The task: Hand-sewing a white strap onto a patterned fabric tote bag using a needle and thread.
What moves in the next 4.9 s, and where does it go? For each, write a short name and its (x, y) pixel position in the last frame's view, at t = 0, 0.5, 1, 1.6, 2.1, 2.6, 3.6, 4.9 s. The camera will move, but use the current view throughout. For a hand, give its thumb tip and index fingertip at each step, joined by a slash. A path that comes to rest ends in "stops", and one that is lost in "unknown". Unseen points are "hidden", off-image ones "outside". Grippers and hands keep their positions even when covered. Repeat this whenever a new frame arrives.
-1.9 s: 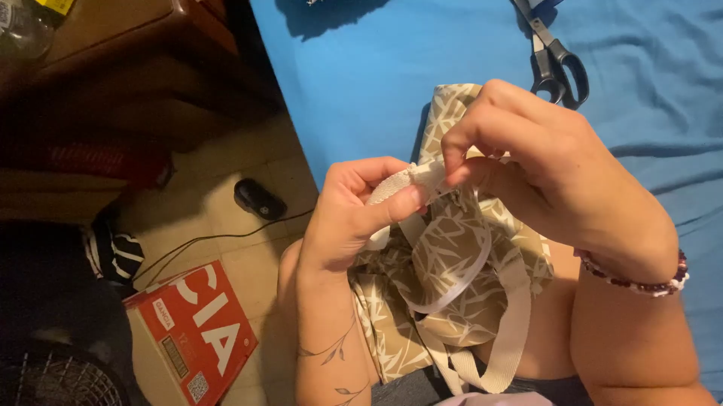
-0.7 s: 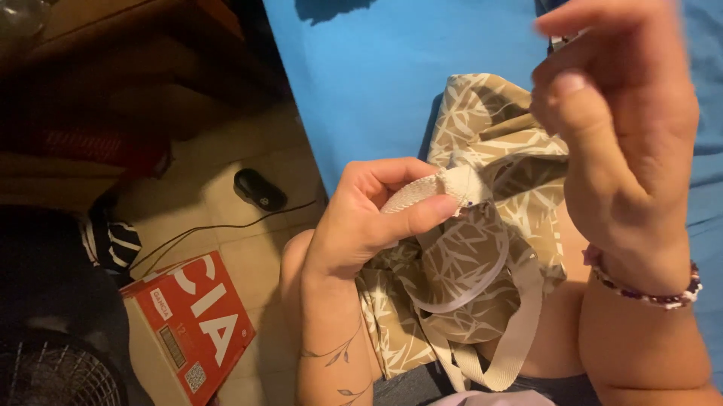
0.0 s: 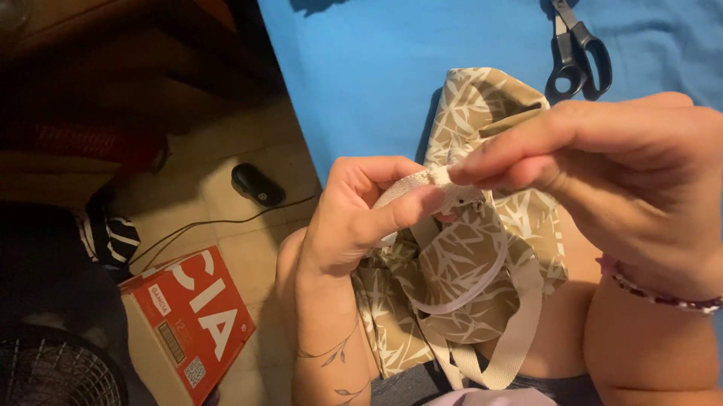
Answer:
white woven strap: (424, 184) (424, 184) (423, 185) (424, 186) (417, 182) (400, 195) (424, 205) (412, 199)
sewing needle with white thread: (450, 173) (456, 197) (454, 201) (452, 204) (441, 203) (426, 171) (413, 169) (492, 204)
left hand: (430, 200)/(441, 195) (434, 202)/(443, 193) (428, 200)/(438, 196) (429, 201)/(436, 197) (427, 197)/(437, 191) (415, 199)/(412, 172) (434, 189)/(420, 217) (419, 172)/(404, 206)
right hand: (506, 160)/(474, 163) (459, 206)/(482, 186) (473, 169)/(486, 183) (469, 172)/(475, 189) (461, 175)/(466, 196) (435, 162)/(448, 152) (417, 164)/(418, 174) (514, 200)/(521, 177)

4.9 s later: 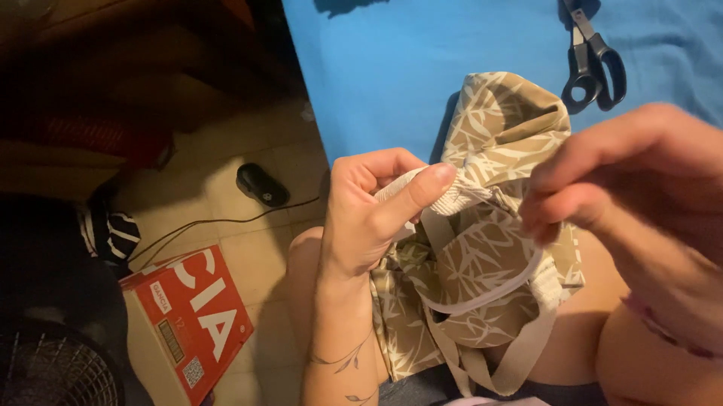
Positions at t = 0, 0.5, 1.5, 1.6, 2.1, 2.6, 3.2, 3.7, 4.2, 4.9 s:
beige leaf-patterned tote bag: (480, 231) (495, 227) (500, 220) (501, 220) (493, 218) (498, 216) stops
white woven strap: (441, 197) (458, 210) (452, 211) (448, 216) (427, 225) (460, 208) (467, 206) (473, 199) stops
sewing needle with white thread: (523, 203) (479, 226) (482, 231) (480, 230) (464, 223) (477, 219) (478, 224) (468, 226) (473, 230) (480, 227)
left hand: (448, 171)/(432, 204) (469, 197)/(463, 211) (480, 220)/(475, 217) (480, 229)/(474, 216) (415, 213)/(435, 225) (461, 210)/(462, 193) (467, 211)/(465, 213) (470, 207)/(469, 203) (474, 216)/(475, 204) (473, 215)/(476, 204)
right hand: (547, 200)/(553, 178) (493, 251)/(484, 230) (481, 244)/(483, 254) (479, 239)/(483, 248) (464, 232)/(478, 225) (474, 220)/(483, 214) (477, 231)/(504, 243) (473, 233)/(519, 259) (472, 238)/(533, 259) (487, 230)/(529, 257)

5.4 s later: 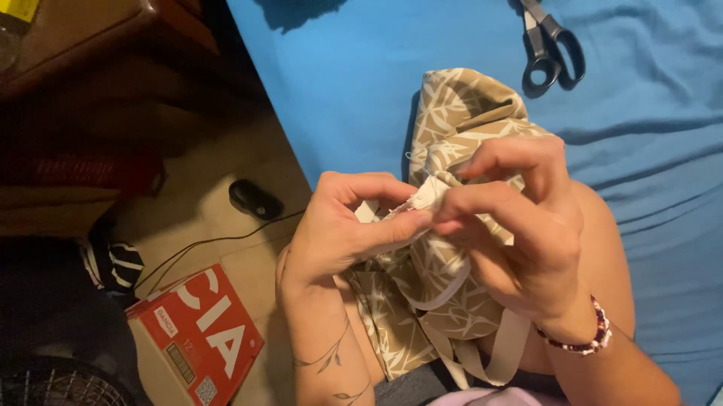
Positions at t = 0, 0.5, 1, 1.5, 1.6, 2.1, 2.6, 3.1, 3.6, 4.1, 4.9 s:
beige leaf-patterned tote bag: (446, 231) (457, 239) (454, 242) (449, 241) (447, 241) (441, 245) (462, 231) (451, 228) (446, 229) (442, 228) (438, 229)
white woven strap: (421, 200) (415, 189) (416, 189) (401, 185) (403, 186) (412, 208) (414, 208) (409, 208) (380, 165) (390, 163) (395, 177)
sewing needle with white thread: (434, 222) (441, 180) (448, 138) (428, 171) (426, 163) (461, 147) (469, 162) (456, 124) (423, 143) (411, 157) (464, 100)
left hand: (429, 216)/(429, 208) (417, 204)/(417, 199) (415, 196)/(418, 194) (411, 194)/(412, 192) (410, 202)/(414, 188) (431, 224)/(421, 215) (421, 229)/(422, 209) (414, 228)/(417, 211) (432, 209)/(379, 132) (371, 160)/(390, 167) (397, 182)/(399, 185)
right hand: (444, 218)/(446, 210) (590, 17)/(570, 2) (477, 125)/(459, 140) (435, 153)/(440, 168) (449, 138)/(440, 154) (479, 127)/(479, 142) (493, 134)/(486, 138) (478, 112)/(476, 110) (460, 140)/(448, 132) (432, 165)/(426, 142) (476, 98)/(489, 75)

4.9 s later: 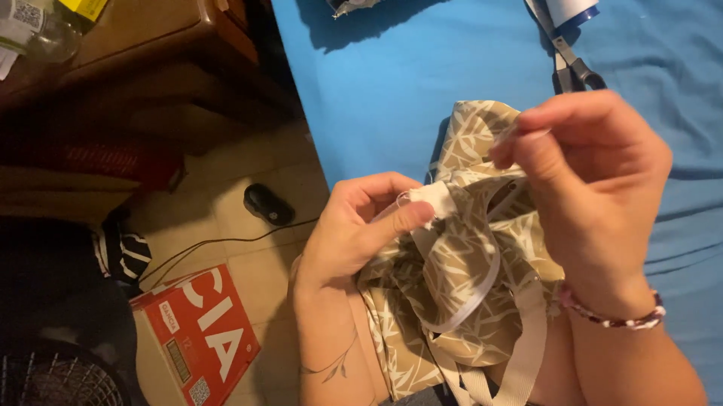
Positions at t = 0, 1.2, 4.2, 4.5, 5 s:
beige leaf-patterned tote bag: (465, 254) (488, 245) (492, 246) (491, 246) (486, 237)
white woven strap: (427, 200) (455, 254) (451, 207) (452, 215) (458, 224)
sewing needle with white thread: (504, 135) (492, 230) hidden hidden (512, 244)
left hand: (429, 205)/(429, 207) (452, 287)/(449, 259) (452, 213)/(456, 225) (460, 227)/(458, 231) (465, 241)/(467, 238)
right hand: (517, 135)/(529, 114) (551, 254)/(566, 250) unknown

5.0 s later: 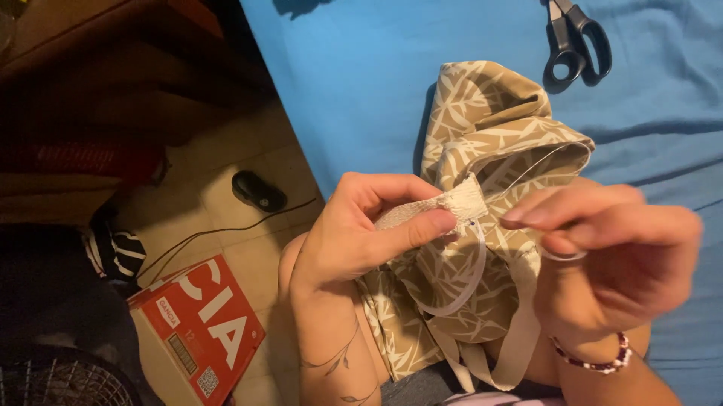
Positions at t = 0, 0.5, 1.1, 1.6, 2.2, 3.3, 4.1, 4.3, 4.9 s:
beige leaf-patterned tote bag: (474, 217) (478, 215) (477, 216) (476, 216) (472, 223) (465, 240) (465, 234) (464, 237) (467, 225)
white woven strap: (443, 204) (445, 207) (441, 207) (442, 205) (417, 204) (424, 201) (424, 200) (414, 206) (421, 204)
sewing needle with white thread: (503, 222) (484, 223) (480, 222) (474, 220) (448, 191) (423, 165) (441, 166) (424, 204) (440, 212)
left hand: (452, 222)/(454, 219) (455, 226)/(453, 222) (452, 224)/(451, 220) (450, 219)/(452, 217) (424, 224)/(436, 166) (423, 173)/(424, 185) (420, 172)/(413, 195) (419, 174)/(411, 197) (421, 178)/(410, 199)
right hand: (547, 232)/(589, 234) (516, 217)/(529, 240) (514, 216)/(521, 247) (518, 214)/(520, 230) (467, 182)/(475, 183) (431, 152)/(403, 167) (454, 170)/(443, 149) (440, 201)/(436, 200) (446, 222)/(453, 220)

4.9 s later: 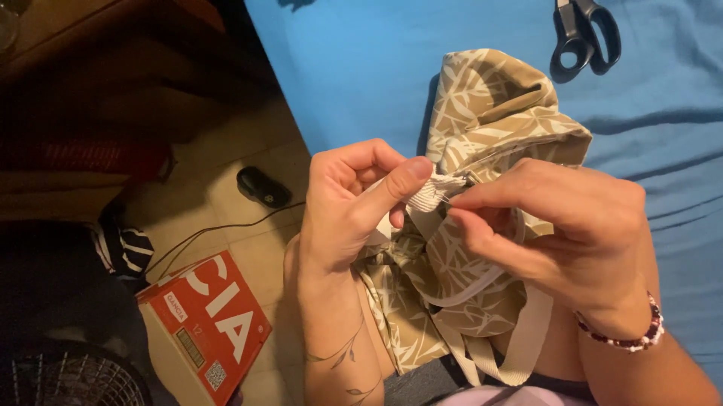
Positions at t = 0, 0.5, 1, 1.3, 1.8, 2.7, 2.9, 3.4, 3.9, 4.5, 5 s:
beige leaf-patterned tote bag: (474, 214) (476, 215) (478, 213) (476, 210) (484, 204) (493, 179) (496, 174) stops
white woven strap: (427, 194) (431, 195) (408, 200) (426, 199) (469, 171) (493, 177) (498, 184) stops
sewing needle with white thread: (446, 202) (449, 202) (442, 195) (417, 186) hidden hidden hidden hidden hidden hidden hidden
left hand: (428, 167)/(415, 189) (432, 171)/(422, 189) (440, 201)/(429, 194) (432, 247)/(407, 206) (471, 187)/(458, 181) (492, 190)/(484, 176) (501, 202)/(493, 182) stops
right hand: (452, 212)/(460, 210) (454, 213)/(463, 202) (447, 214)/(454, 197) (441, 208)/(445, 199) (484, 176)/(493, 172) (510, 180)/(520, 175) (510, 192)/(525, 184) (506, 199)/(521, 192) (505, 201)/(515, 192) (502, 206)/(514, 196) (501, 206)/(521, 199)

